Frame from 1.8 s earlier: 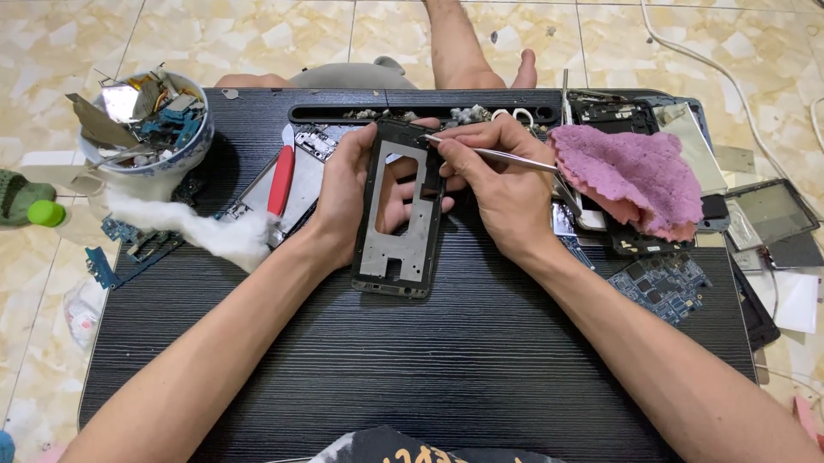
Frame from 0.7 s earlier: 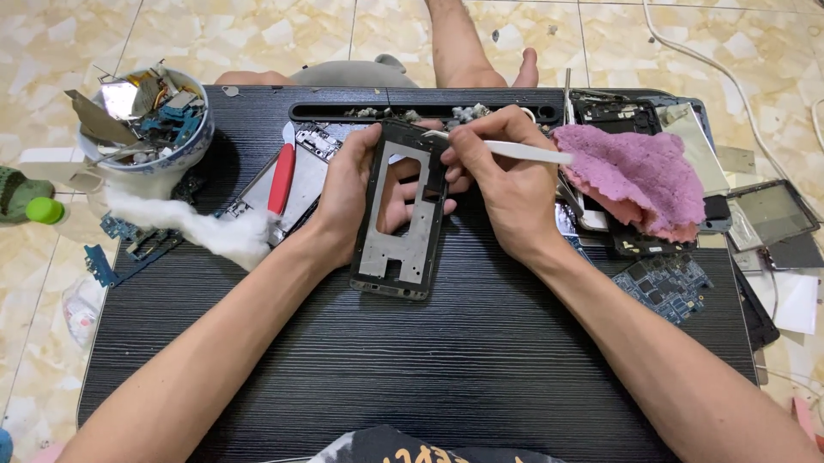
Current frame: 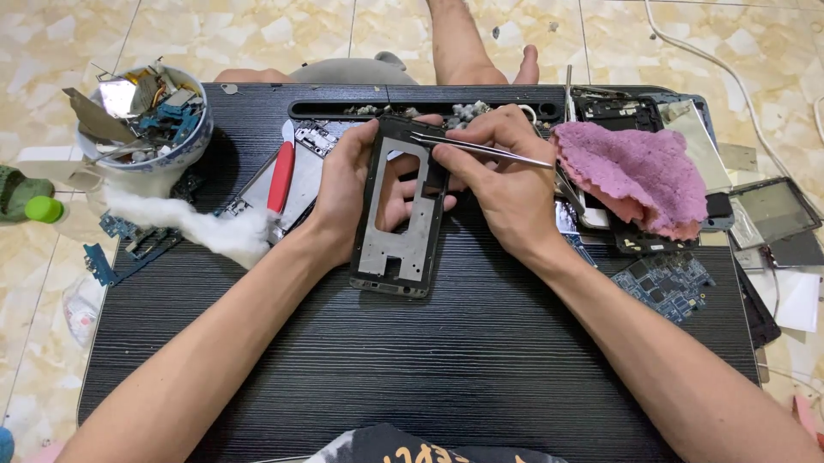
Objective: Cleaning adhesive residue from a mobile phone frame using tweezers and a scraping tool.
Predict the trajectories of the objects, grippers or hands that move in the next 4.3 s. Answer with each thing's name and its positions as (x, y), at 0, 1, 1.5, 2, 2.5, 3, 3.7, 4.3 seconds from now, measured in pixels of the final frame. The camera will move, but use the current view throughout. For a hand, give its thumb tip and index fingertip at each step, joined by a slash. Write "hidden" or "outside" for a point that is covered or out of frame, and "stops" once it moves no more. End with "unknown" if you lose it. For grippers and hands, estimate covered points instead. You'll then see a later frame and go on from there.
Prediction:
black and silver phone frame: (399, 207) (398, 207) (400, 201) (390, 180) (386, 164) (384, 161) (400, 138) (409, 160)
metal tweezers: (484, 149) (496, 146) (498, 156) (503, 157) (481, 166) (500, 155) (493, 173) (473, 170)
left hand: (367, 123)/(433, 113) (366, 124)/(430, 112) (362, 116)/(423, 105) (353, 94)/(414, 92) (317, 91)/(411, 97) (349, 113)/(407, 90) (398, 133)/(382, 100) (388, 142)/(413, 138)
right hand: (431, 150)/(449, 133) (450, 135)/(465, 128) (450, 140)/(462, 134) (454, 140)/(469, 142) (442, 156)/(446, 139) (473, 125)/(456, 115) (443, 163)/(460, 134) (444, 157)/(445, 112)

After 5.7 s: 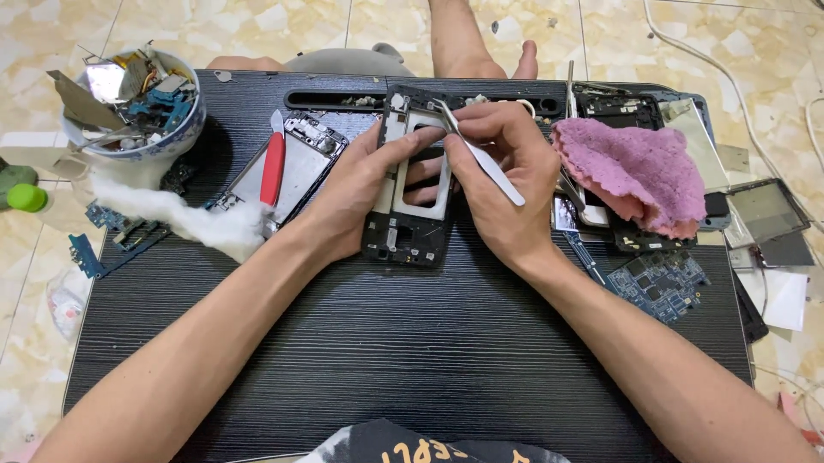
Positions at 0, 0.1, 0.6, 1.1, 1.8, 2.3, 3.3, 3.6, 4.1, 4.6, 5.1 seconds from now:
black and silver phone frame: (413, 176) (413, 176) (413, 176) (414, 177) (414, 181) (416, 184) (420, 170) (421, 173) (412, 175) (413, 177) (396, 160)
metal tweezers: (479, 153) (477, 156) (479, 154) (476, 158) (465, 165) (483, 153) (480, 146) (494, 162) (498, 160) (498, 158) (481, 155)
left hand: (419, 139)/(441, 127) (418, 140)/(438, 128) (418, 140)/(439, 125) (418, 143)/(430, 120) (420, 157)/(419, 115) (420, 164)/(418, 117) (392, 113)/(443, 118) (454, 166)/(414, 85) (452, 170)/(382, 101) (451, 174)/(381, 101) (361, 126)/(419, 122)
right hand: (450, 145)/(461, 134) (453, 147)/(464, 141) (454, 146)/(464, 137) (450, 147)/(461, 147) (440, 149)/(451, 151) (449, 142)/(461, 143) (442, 128)/(451, 112) (456, 125)/(446, 122) (456, 126)/(442, 132) (460, 127)/(442, 133) (443, 140)/(450, 120)

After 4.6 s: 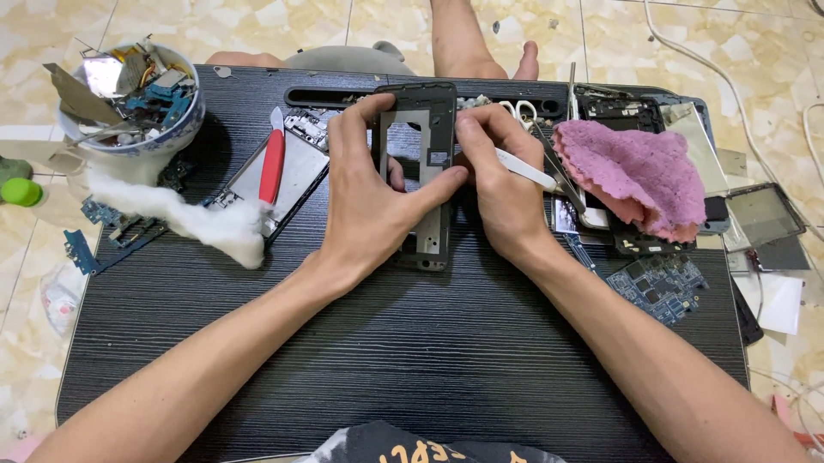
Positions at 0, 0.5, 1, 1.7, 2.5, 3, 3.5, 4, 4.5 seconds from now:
black and silver phone frame: (417, 176) (401, 159) (399, 157) (429, 173) (401, 156) (411, 175) (415, 181) stops
metal tweezers: (503, 158) (487, 156) (483, 148) (517, 153) (488, 151) (495, 149) (493, 155) (481, 163) (491, 152)
left hand: (456, 174)/(387, 99) (367, 124)/(425, 121) (380, 128)/(428, 102) (458, 178)/(421, 100) (411, 143)/(403, 102) (376, 138)/(422, 103) (413, 139)/(432, 121) stops
right hand: (465, 127)/(447, 133) (450, 140)/(457, 120) (446, 136)/(461, 111) (473, 125)/(468, 103) (451, 136)/(452, 110) (463, 133)/(470, 105) (459, 140)/(463, 128) (451, 145)/(458, 137) (453, 133)/(462, 125)

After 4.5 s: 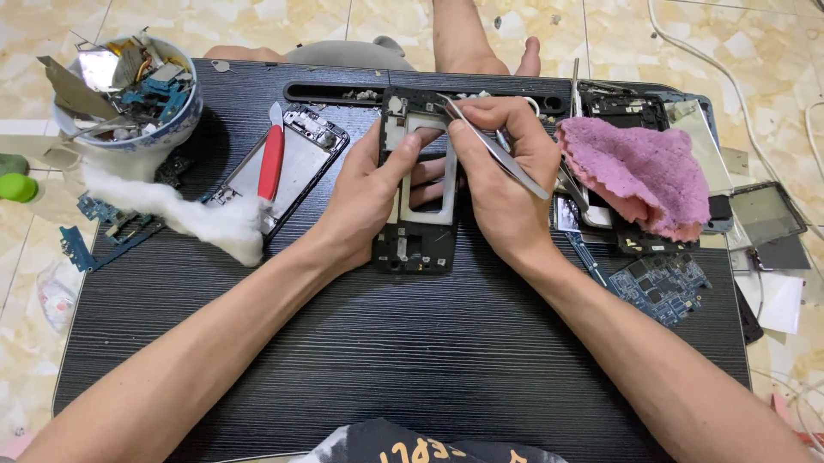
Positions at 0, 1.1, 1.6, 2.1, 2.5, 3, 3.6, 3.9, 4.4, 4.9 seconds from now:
metal tweezers: (494, 149) (489, 154) (469, 175) (453, 181) (469, 174) (470, 163) (495, 147) (492, 150) (494, 147) (480, 150)
left hand: (417, 139)/(433, 121) (417, 139)/(430, 117) (371, 103)/(421, 125) (387, 112)/(439, 148) (391, 111)/(442, 150) (381, 104)/(441, 127) (435, 169)/(445, 143) (425, 177)/(443, 141) (429, 170)/(441, 142) (427, 168)/(438, 137)
right hand: (457, 130)/(466, 121) (453, 136)/(460, 126) (430, 153)/(440, 140) (428, 143)/(437, 163) (431, 137)/(440, 153) (439, 137)/(463, 137) (449, 137)/(463, 132) (446, 137)/(454, 134) (445, 135)/(454, 133) (434, 138)/(446, 144)

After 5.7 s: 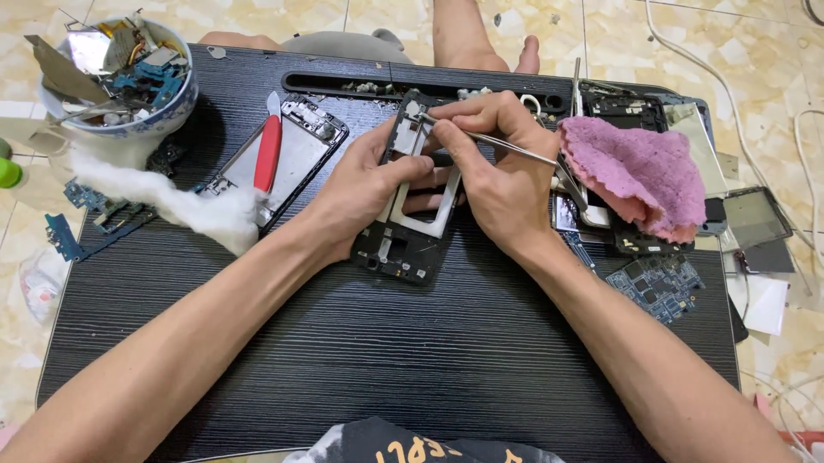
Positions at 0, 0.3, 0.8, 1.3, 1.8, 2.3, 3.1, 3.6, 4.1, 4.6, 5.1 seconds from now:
black and silver phone frame: (413, 188) (413, 189) (411, 188) (415, 192) (419, 191) (415, 193) (423, 190) (423, 196) (419, 198) (418, 217) (416, 212)
metal tweezers: (491, 139) (479, 149) (479, 152) (488, 147) (496, 143) (490, 146) (491, 147) (484, 160) (481, 152) (454, 145) (422, 149)
left hand: (429, 165)/(440, 132) (429, 166)/(442, 133) (427, 166)/(441, 134) (428, 168)/(441, 129) (433, 168)/(446, 129) (431, 163)/(441, 136) (432, 165)/(442, 132) (421, 168)/(432, 132) (422, 166)/(396, 102) (422, 171)/(391, 124) (409, 170)/(386, 130)
right hand: (439, 129)/(452, 132) (435, 134)/(449, 146) (433, 138)/(452, 149) (438, 135)/(453, 146) (447, 132)/(460, 139) (439, 126)/(454, 135) (441, 123)/(455, 134) (439, 133)/(462, 138) (438, 184)/(435, 121) (467, 161)/(458, 117) (436, 154)/(423, 140)

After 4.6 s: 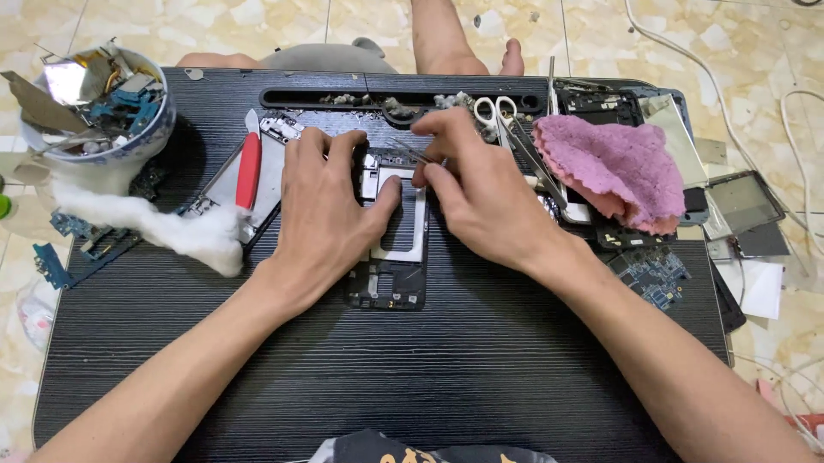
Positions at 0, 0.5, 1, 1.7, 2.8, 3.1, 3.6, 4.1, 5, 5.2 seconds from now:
black and silver phone frame: (391, 225) (389, 221) (388, 224) (382, 229) (380, 209) stops
metal tweezers: (418, 154) (389, 159) (385, 165) (430, 158) (477, 131) stops
left hand: (393, 180)/(360, 135) (380, 180)/(355, 141) (388, 174)/(356, 150) (394, 181)/(369, 147) (416, 181)/(388, 159) stops
right hand: (432, 169)/(421, 127) (403, 163)/(389, 150) (408, 166)/(396, 158) (431, 152)/(399, 123) (436, 138)/(447, 145) (439, 136)/(447, 146) (434, 139)/(443, 149) stops

